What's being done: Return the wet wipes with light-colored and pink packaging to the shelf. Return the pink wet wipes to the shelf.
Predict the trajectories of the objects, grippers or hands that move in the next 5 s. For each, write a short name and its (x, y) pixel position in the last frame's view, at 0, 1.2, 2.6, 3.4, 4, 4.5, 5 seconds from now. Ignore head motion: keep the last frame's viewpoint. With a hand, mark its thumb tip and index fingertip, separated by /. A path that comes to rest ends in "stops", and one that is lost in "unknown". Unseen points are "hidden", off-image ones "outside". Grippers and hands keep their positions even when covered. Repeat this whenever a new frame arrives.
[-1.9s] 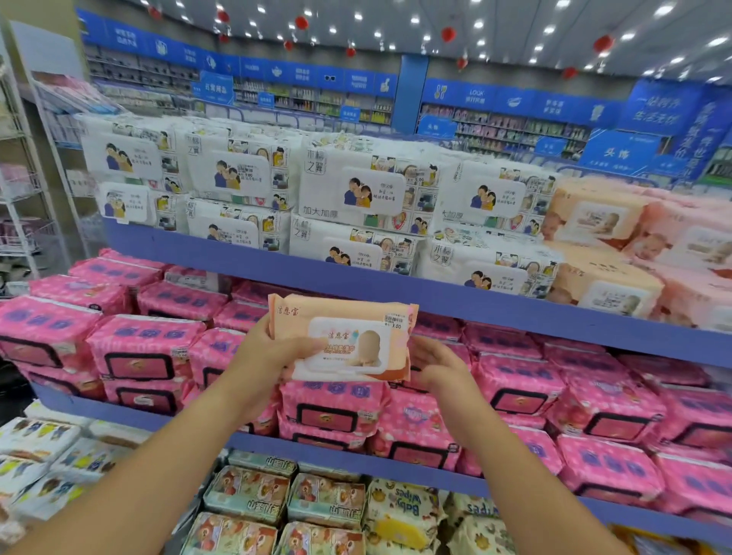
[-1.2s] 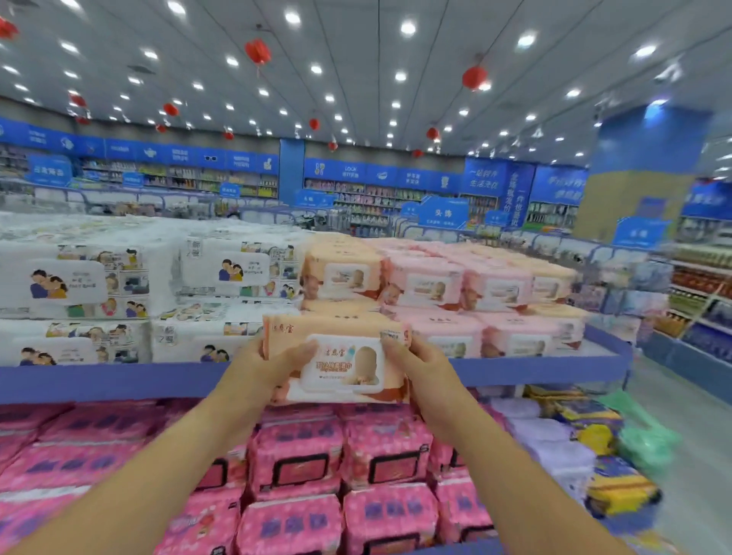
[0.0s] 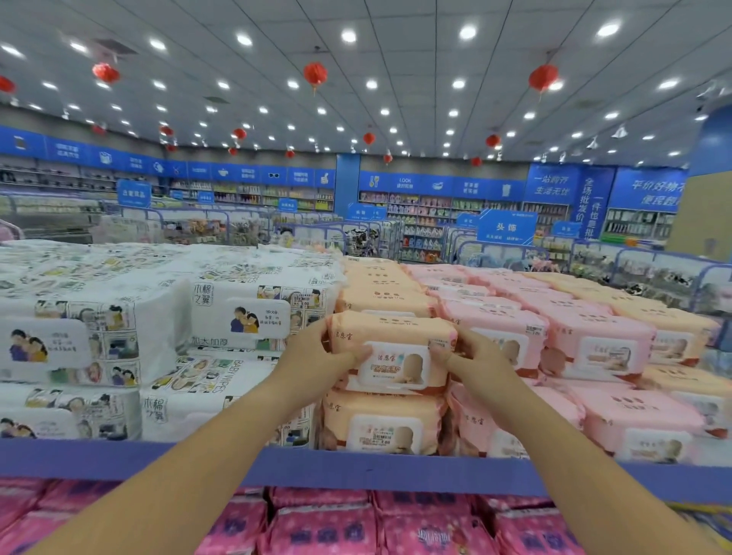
peach wet wipes pack: (391, 352) (366, 367) stops
right hand: (429, 345)/(426, 326) outside unknown

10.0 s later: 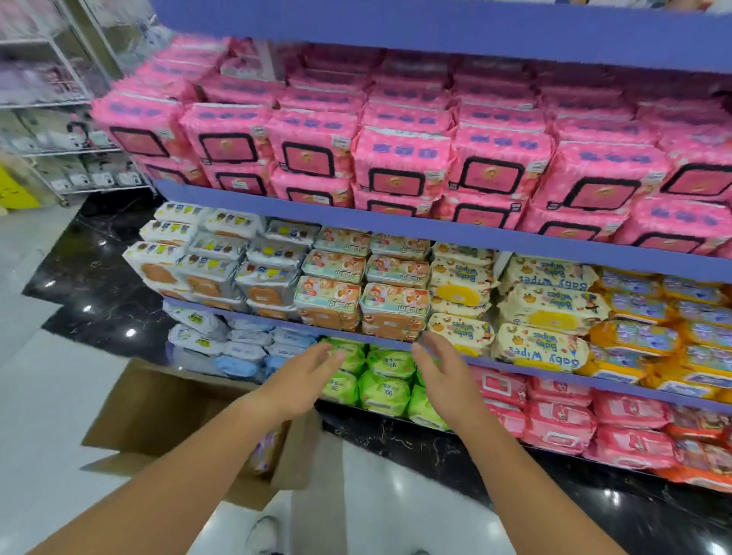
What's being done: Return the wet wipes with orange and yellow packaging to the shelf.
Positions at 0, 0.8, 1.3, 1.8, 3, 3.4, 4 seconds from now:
orange wet wipes pack: (265, 451) (265, 451) (265, 451) (268, 442) (254, 439) (211, 434) (125, 397)
pale yellow Baby Wipes pack: (292, 445) (292, 445) (292, 445) (294, 450) (287, 452) (259, 456) (189, 436)
left hand: (336, 349)/(326, 339) (192, 405)/(195, 409) (247, 441)/(248, 440) (266, 448)/(268, 449) (257, 438)/(260, 446) (216, 434)/(212, 438) (133, 404)/(140, 393)
right hand: (403, 345)/(412, 329) (230, 412)/(249, 413) (287, 440)/(293, 448) (285, 453)/(300, 453) (277, 454)/(287, 454) (250, 454)/(264, 458) (170, 446)/(200, 453)

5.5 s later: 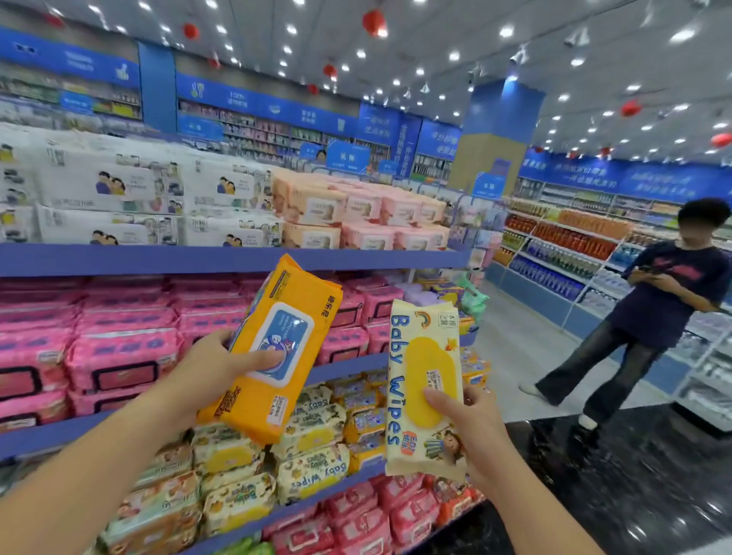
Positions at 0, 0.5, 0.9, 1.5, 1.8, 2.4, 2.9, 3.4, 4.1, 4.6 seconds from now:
orange wet wipes pack: (274, 348) (258, 412) (254, 485) (272, 467) (304, 432) (416, 377) (467, 380) (506, 356) (498, 375) (492, 381)
pale yellow Baby Wipes pack: (424, 389) (347, 403) (323, 460) (306, 468) (302, 471) (295, 475) stops
left hand: (293, 358)/(275, 345) (276, 411)/(219, 397) (273, 483)/(222, 473) (286, 470)/(249, 455) (313, 434)/(282, 408) (401, 369)/(374, 362) (459, 385)/(442, 378) (497, 355)/(482, 352) (494, 386)/(482, 378) (490, 381)/(474, 382)
right hand: (424, 394)/(433, 389) (360, 396)/(368, 387) (337, 444)/(331, 417) (323, 448)/(320, 428) (331, 395)/(326, 398) (438, 367)/(434, 370) (484, 362)/(478, 365) (520, 345)/(511, 351) (511, 374)/(501, 369) (501, 375)/(494, 371)

